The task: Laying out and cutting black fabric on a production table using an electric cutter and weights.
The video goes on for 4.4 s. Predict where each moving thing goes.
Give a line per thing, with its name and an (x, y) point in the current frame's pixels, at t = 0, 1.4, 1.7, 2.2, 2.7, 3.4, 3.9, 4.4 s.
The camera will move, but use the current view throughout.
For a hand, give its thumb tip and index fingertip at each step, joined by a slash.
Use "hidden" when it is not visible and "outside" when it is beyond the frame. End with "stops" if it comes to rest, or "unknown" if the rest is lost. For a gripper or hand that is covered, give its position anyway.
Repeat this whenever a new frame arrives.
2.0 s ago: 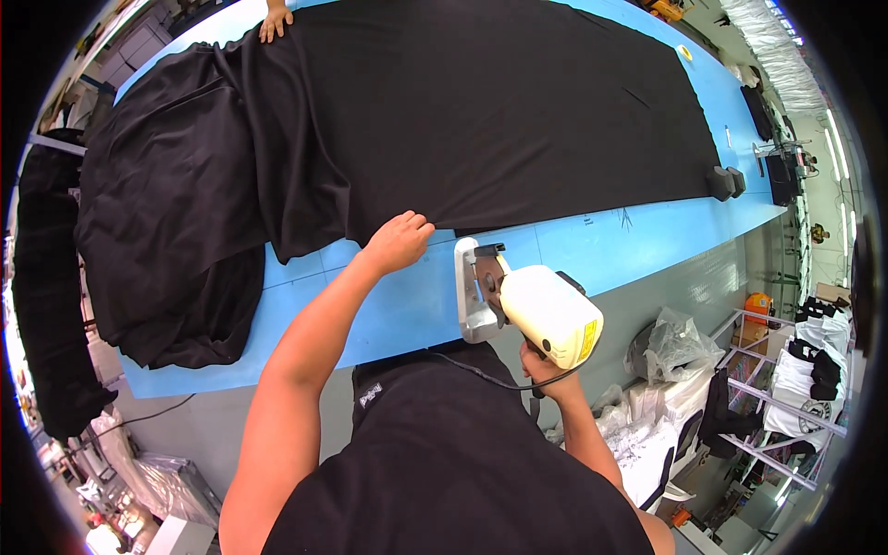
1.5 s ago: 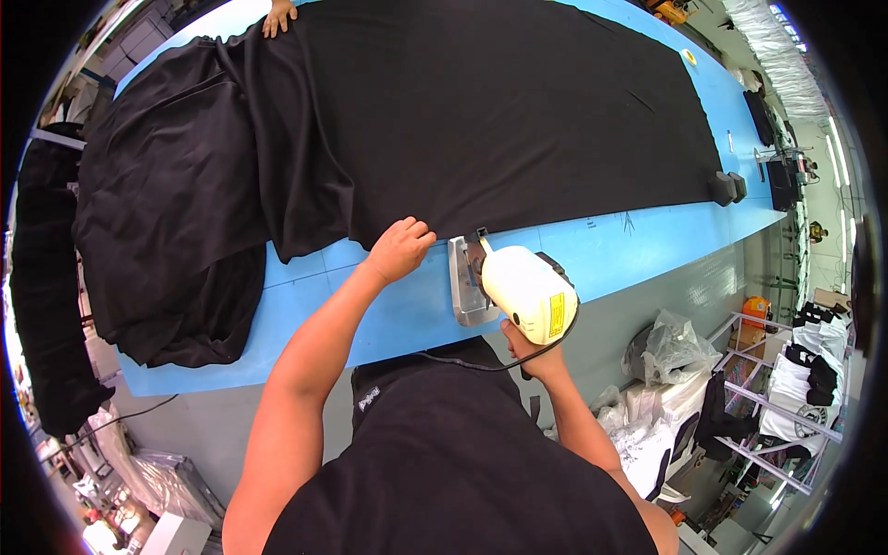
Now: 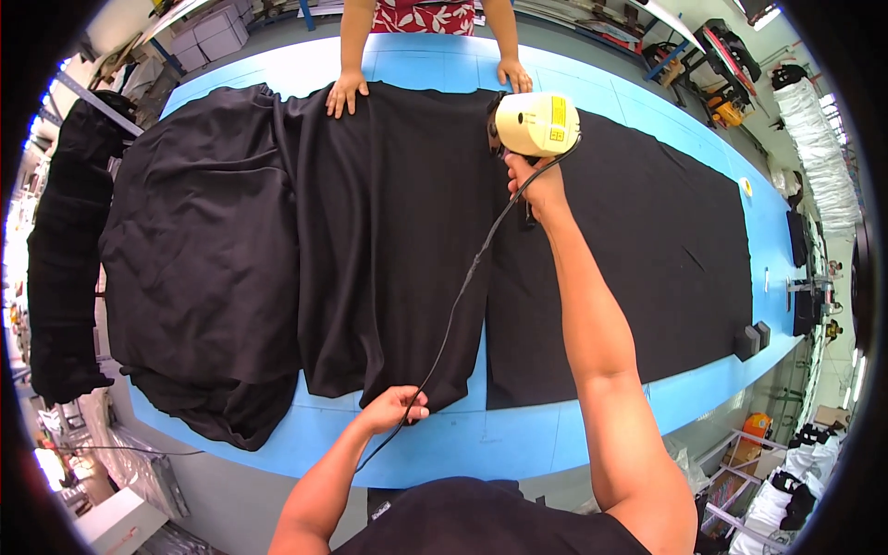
cream electric fabric cutter: (533, 128) (365, 483) (326, 473) (313, 481) (320, 469) stops
long black fabric length: (291, 250) (233, 294) (233, 294) (233, 294) (233, 294) (233, 294) (233, 294) (465, 159)
left hand: (429, 413)/(424, 407) (332, 497)/(331, 502) (334, 492)/(326, 482) (464, 450)/(457, 444) (483, 386)/(475, 388) (518, 368)/(513, 360) (594, 222)/(588, 193) (504, 190)/(489, 166)
right hand: (507, 154)/(510, 159) (398, 507)/(383, 482) (356, 492)/(342, 479) (381, 502)/(358, 469) (576, 377)/(586, 357) unknown

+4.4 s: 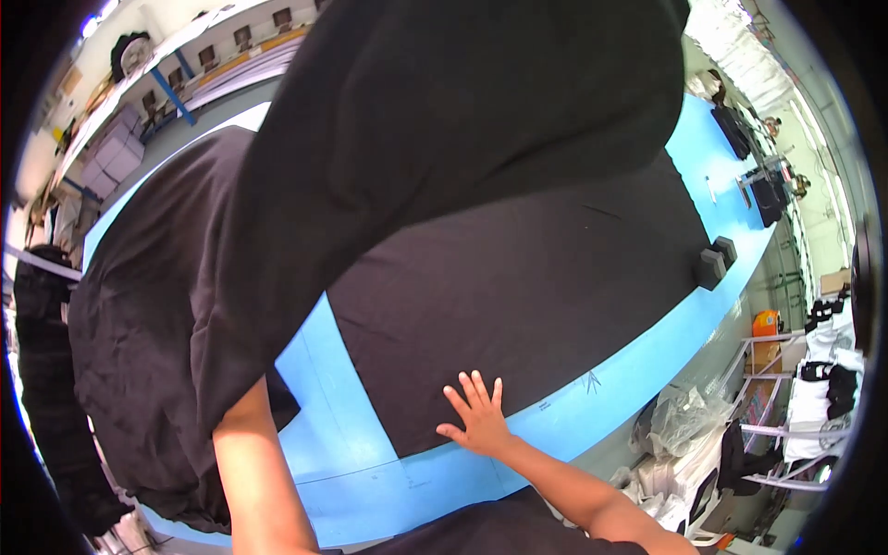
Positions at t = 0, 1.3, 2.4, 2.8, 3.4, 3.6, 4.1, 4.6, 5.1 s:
long black fabric length: (298, 222) (428, 200) (453, 191) (461, 192) (480, 175) (541, 151) (602, 199) (580, 215) (589, 205)
black hex dumbbell: (715, 262) (715, 262) (717, 252) (718, 247) (730, 235) stops
left hand: (319, 247)/(302, 228) (368, 280)/(377, 257) (541, 242)/(532, 255) (566, 213)/(559, 215) (626, 175)/(622, 166) (642, 182)/(638, 168) (635, 272)/(622, 260) (618, 306)/(606, 300) (605, 281)/(609, 274)
right hand: (436, 430)/(442, 389) (655, 290)/(656, 286) (715, 259)/(711, 251) (715, 253)/(711, 243) (623, 176)/(614, 178) (636, 144)/(640, 147) (710, 199)/(706, 192) (679, 238)/(683, 238) (688, 197)/(689, 202)

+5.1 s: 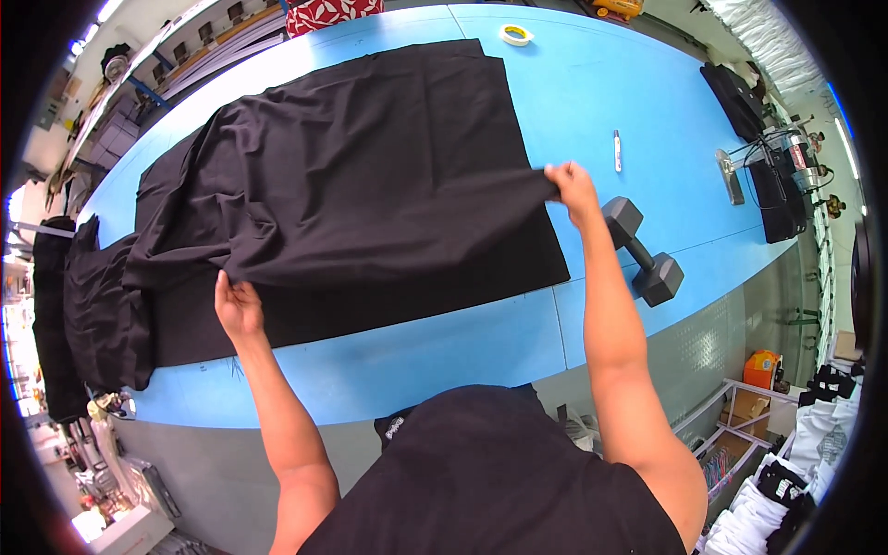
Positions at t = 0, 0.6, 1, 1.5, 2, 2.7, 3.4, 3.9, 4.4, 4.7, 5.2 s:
long black fabric length: (312, 187) (305, 179) (316, 199) (306, 142) (359, 190) (346, 222) (344, 231) (349, 230) (348, 227) (347, 236) (323, 245)
left hand: (217, 280)/(221, 274) (247, 278)/(252, 281) (230, 321)/(232, 307) (182, 189)/(185, 189) (226, 319)/(226, 308) (274, 313)/(273, 319) (285, 336)/(284, 337) (287, 337)/(286, 340) (277, 338)/(276, 338) (289, 335)/(288, 337) (286, 330)/(286, 333)
right hand: (541, 166)/(549, 176) (494, 195)/(507, 198) (591, 192)/(595, 191) (570, 32)/(562, 35) (633, 189)/(630, 177) (584, 253)/(584, 256) (574, 266)/(575, 265) (572, 269)/(574, 269) (577, 267)/(577, 265) (572, 268)/(574, 267) (522, 270)/(535, 239)

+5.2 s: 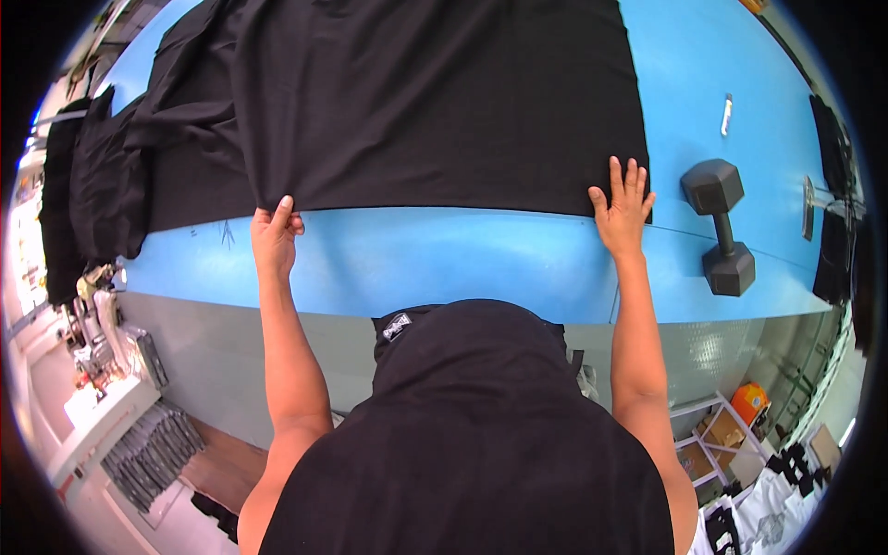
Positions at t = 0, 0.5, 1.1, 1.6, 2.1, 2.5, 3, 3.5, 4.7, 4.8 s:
long black fabric length: (354, 104) (340, 119) (337, 115) (362, 87) stops
black hex dumbbell: (720, 226) (720, 226) (720, 226) (720, 226) (720, 226) (720, 226) (720, 226) (715, 221) (571, 186) (577, 188)
left hand: (286, 197)/(286, 201) (295, 195)/(291, 203) (308, 201)/(295, 211) (356, 158)/(330, 142) (422, 194)/(407, 152) (468, 215)/(467, 173) (466, 236)/(467, 194) (445, 238)/(438, 199) (463, 229)/(456, 191) (449, 229)/(440, 193)

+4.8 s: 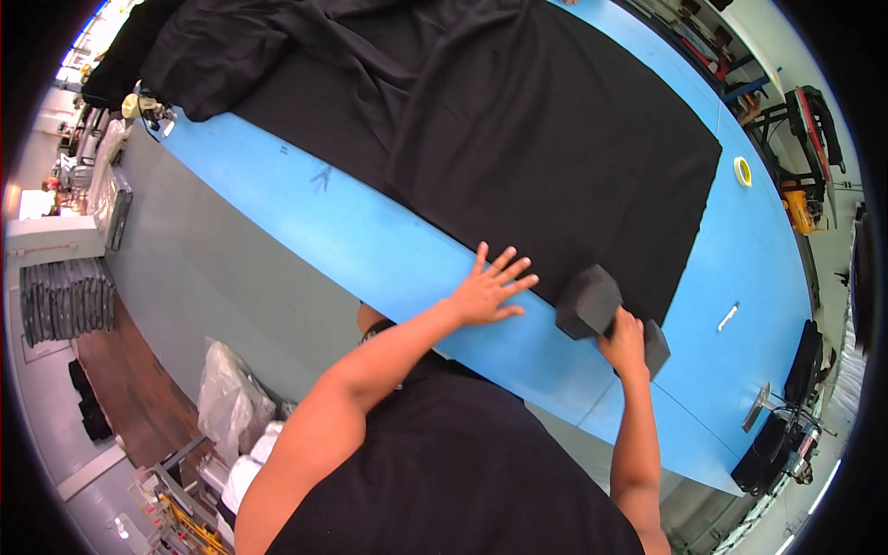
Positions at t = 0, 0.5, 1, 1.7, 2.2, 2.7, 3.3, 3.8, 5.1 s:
long black fabric length: (472, 118) (417, 83) (378, 90) (363, 96) (362, 81) (377, 77) (369, 70) (350, 65) (312, 31)
left hand: (517, 304)/(528, 275) (377, 90)/(370, 102) (277, 114)/(278, 109) (284, 135)/(272, 146) (292, 145)/(278, 154) (296, 146)/(283, 154) (296, 148)/(282, 156) (298, 149)/(287, 156) (257, 47)/(252, 55)
right hand: (606, 334)/(612, 309) (475, 246)/(499, 233) (499, 221)/(533, 213) (404, 188)/(440, 171) (362, 155)/(397, 137) (340, 157)/(372, 135) (374, 174)/(413, 156) (332, 139)/(364, 119) unknown

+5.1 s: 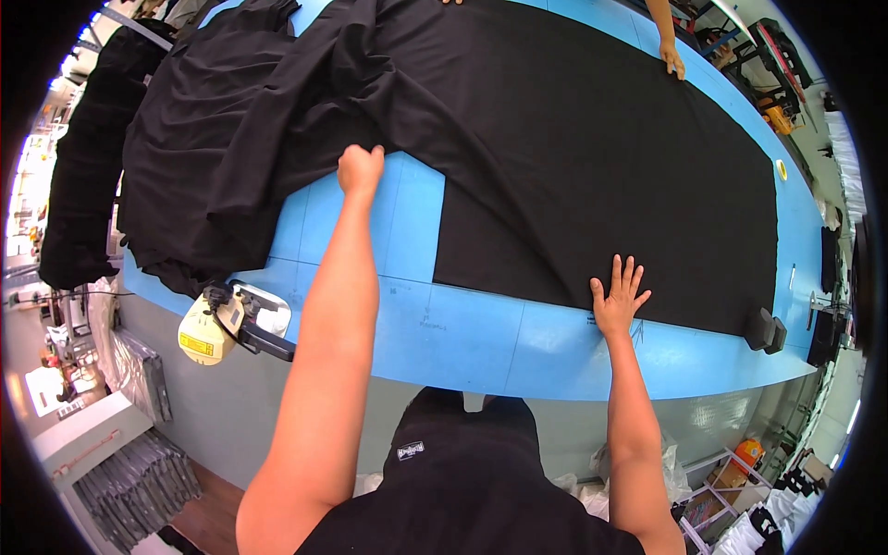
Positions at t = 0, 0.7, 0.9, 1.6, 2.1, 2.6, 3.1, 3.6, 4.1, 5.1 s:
long black fabric length: (430, 111) (462, 163) (465, 173) (465, 183) (484, 190) (483, 192) (452, 190) (495, 177) (495, 177) (526, 189)
left hand: (365, 149)/(355, 162) (389, 207)/(390, 215) (385, 219)/(383, 231) (370, 263)/(369, 277) (363, 266)/(360, 281) (373, 263)/(369, 279) (378, 266)/(368, 283) (420, 247)/(407, 243) (503, 271)/(503, 248) (538, 304)/(536, 303)

